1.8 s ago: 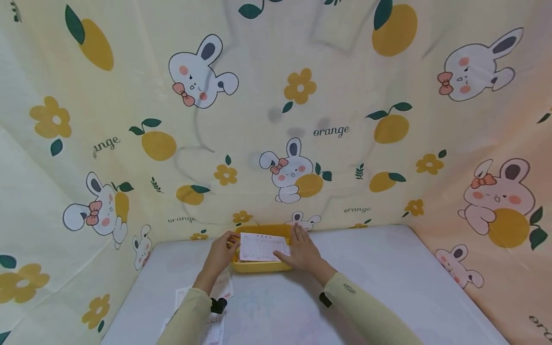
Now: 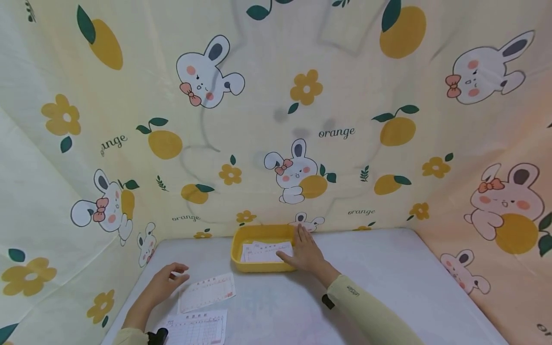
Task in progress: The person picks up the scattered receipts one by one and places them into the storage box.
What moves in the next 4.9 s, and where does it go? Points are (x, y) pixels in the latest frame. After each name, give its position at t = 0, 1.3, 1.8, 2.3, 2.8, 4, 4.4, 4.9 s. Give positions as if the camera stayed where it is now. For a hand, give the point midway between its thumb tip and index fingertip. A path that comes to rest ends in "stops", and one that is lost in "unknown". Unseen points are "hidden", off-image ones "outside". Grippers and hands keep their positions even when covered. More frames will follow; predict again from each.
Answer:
white receipt with pale red print: (207, 292) (207, 293) (206, 290) (207, 289) (206, 288) (202, 272) (200, 262) (203, 254)
left hand: (194, 272) (195, 290) (195, 288) (195, 288) (193, 284) (185, 262) (181, 256) (184, 246)

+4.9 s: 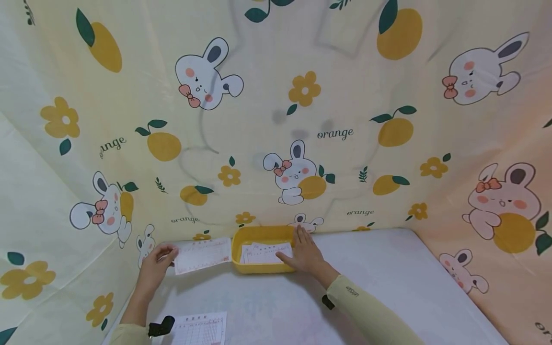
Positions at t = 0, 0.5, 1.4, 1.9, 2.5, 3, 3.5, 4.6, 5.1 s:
white receipt with pale red print: (203, 256) (208, 249) (234, 244) (246, 243) (258, 244) (263, 247) (265, 250) (265, 254) (265, 254)
left hand: (183, 248) (188, 241) (216, 235) (229, 234) (243, 236) (249, 239) (252, 241) (241, 243) (225, 253)

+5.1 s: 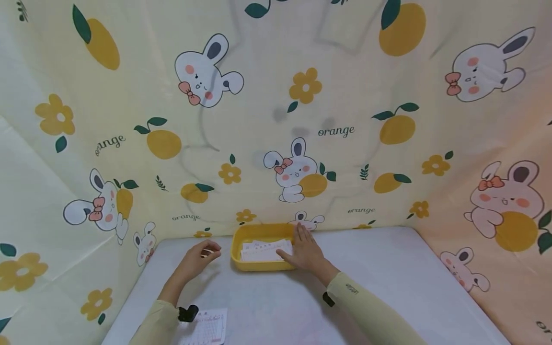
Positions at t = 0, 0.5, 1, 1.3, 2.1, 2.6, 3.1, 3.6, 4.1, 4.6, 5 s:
white receipt with dark grid: (201, 328) (201, 328) (201, 328) (201, 328) (201, 328) (194, 327) (194, 324) (200, 313) (199, 300) (210, 275) (215, 255)
left hand: (225, 251) (209, 263) (192, 279) (188, 291) (185, 312) (186, 311) (186, 309) (188, 295) (187, 280) (191, 262) (196, 245)

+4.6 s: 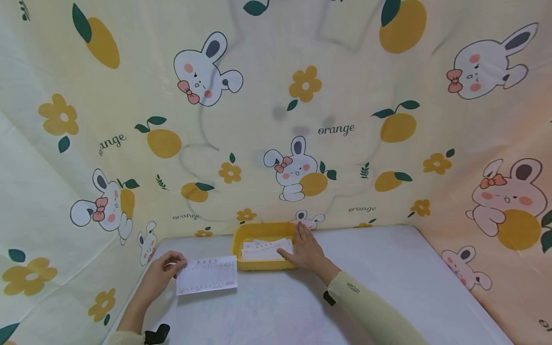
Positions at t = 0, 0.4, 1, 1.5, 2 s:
white receipt with dark grid: (207, 275) (215, 254) (231, 242) (249, 235) (261, 236)
left hand: (192, 261) (197, 245) (214, 233) (234, 227) (247, 227)

